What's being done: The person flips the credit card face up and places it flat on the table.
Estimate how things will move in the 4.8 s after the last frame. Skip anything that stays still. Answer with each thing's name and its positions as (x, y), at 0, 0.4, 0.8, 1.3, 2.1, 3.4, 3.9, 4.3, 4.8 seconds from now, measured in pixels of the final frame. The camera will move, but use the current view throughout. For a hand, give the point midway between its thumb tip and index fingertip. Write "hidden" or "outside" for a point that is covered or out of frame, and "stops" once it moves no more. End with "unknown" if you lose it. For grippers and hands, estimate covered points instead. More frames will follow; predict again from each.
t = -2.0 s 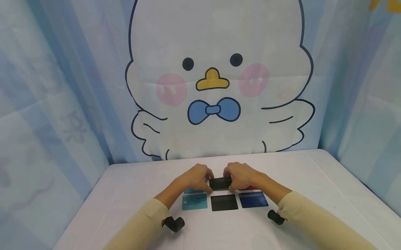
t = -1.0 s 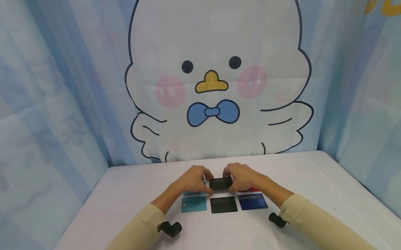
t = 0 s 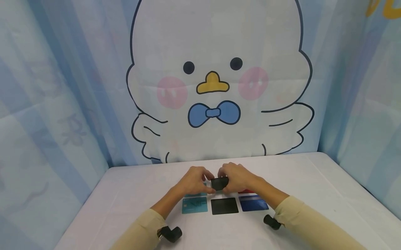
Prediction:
left hand: (216, 185) (217, 184) (217, 184) (217, 182) (217, 177) (216, 177) (216, 179) (216, 180) (216, 182)
right hand: (222, 184) (220, 184) (219, 185) (220, 183) (220, 179) (223, 171) (225, 172) (225, 172) (226, 176)

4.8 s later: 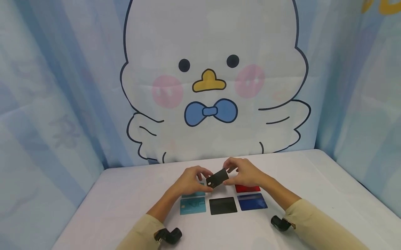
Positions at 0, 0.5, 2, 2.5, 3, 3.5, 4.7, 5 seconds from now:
plain black chip card: (217, 178) (219, 182) (219, 186) stops
left hand: (214, 182) (215, 185) (215, 187) (215, 187) (215, 187) (216, 187) (216, 187) (216, 196)
right hand: (224, 175) (225, 180) (227, 186) (227, 185) (227, 185) (228, 185) (226, 184) (227, 192)

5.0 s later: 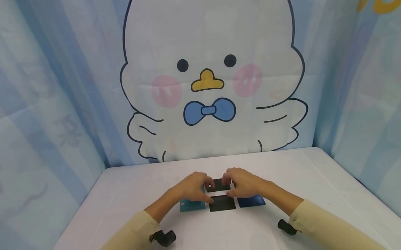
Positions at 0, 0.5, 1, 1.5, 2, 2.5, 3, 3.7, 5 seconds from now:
black VIP card: (222, 203) (222, 202) (221, 202) (221, 200) (221, 199) (221, 199) (221, 196) stops
left hand: (215, 194) (216, 203) (215, 203) (215, 200) (215, 200) (215, 199) stops
right hand: (226, 189) (230, 201) (230, 201) (229, 199) (229, 198) (229, 197) (229, 195) (227, 195) (222, 196)

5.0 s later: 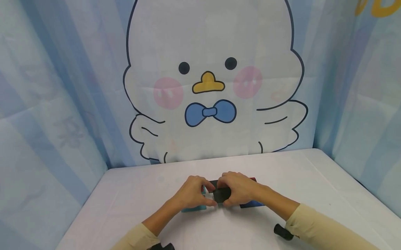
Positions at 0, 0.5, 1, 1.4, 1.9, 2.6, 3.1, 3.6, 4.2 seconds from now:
right hand: (222, 196) (221, 196) (222, 194) (222, 191) (222, 188) (222, 184) (224, 184) (226, 188) (228, 196)

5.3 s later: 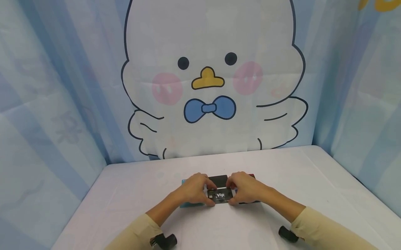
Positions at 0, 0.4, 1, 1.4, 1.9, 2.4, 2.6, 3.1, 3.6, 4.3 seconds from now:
red card: (252, 176) (252, 176) (252, 176) (252, 176) (252, 176) (245, 179) (245, 179) (243, 180) (245, 180) (251, 177)
left hand: (217, 196) (217, 195) (224, 186) (234, 181) (238, 178) stops
right hand: (229, 195) (230, 194) (236, 184) (244, 180) (252, 178) stops

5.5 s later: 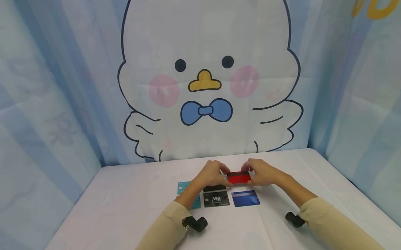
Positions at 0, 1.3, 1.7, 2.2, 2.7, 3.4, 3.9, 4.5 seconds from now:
red card: (239, 178) (235, 176) (235, 176) (236, 173) (236, 170) (235, 168) stops
right hand: (244, 178) (233, 178) (233, 177) (233, 174) (233, 170) (233, 164) (234, 163) (237, 165)

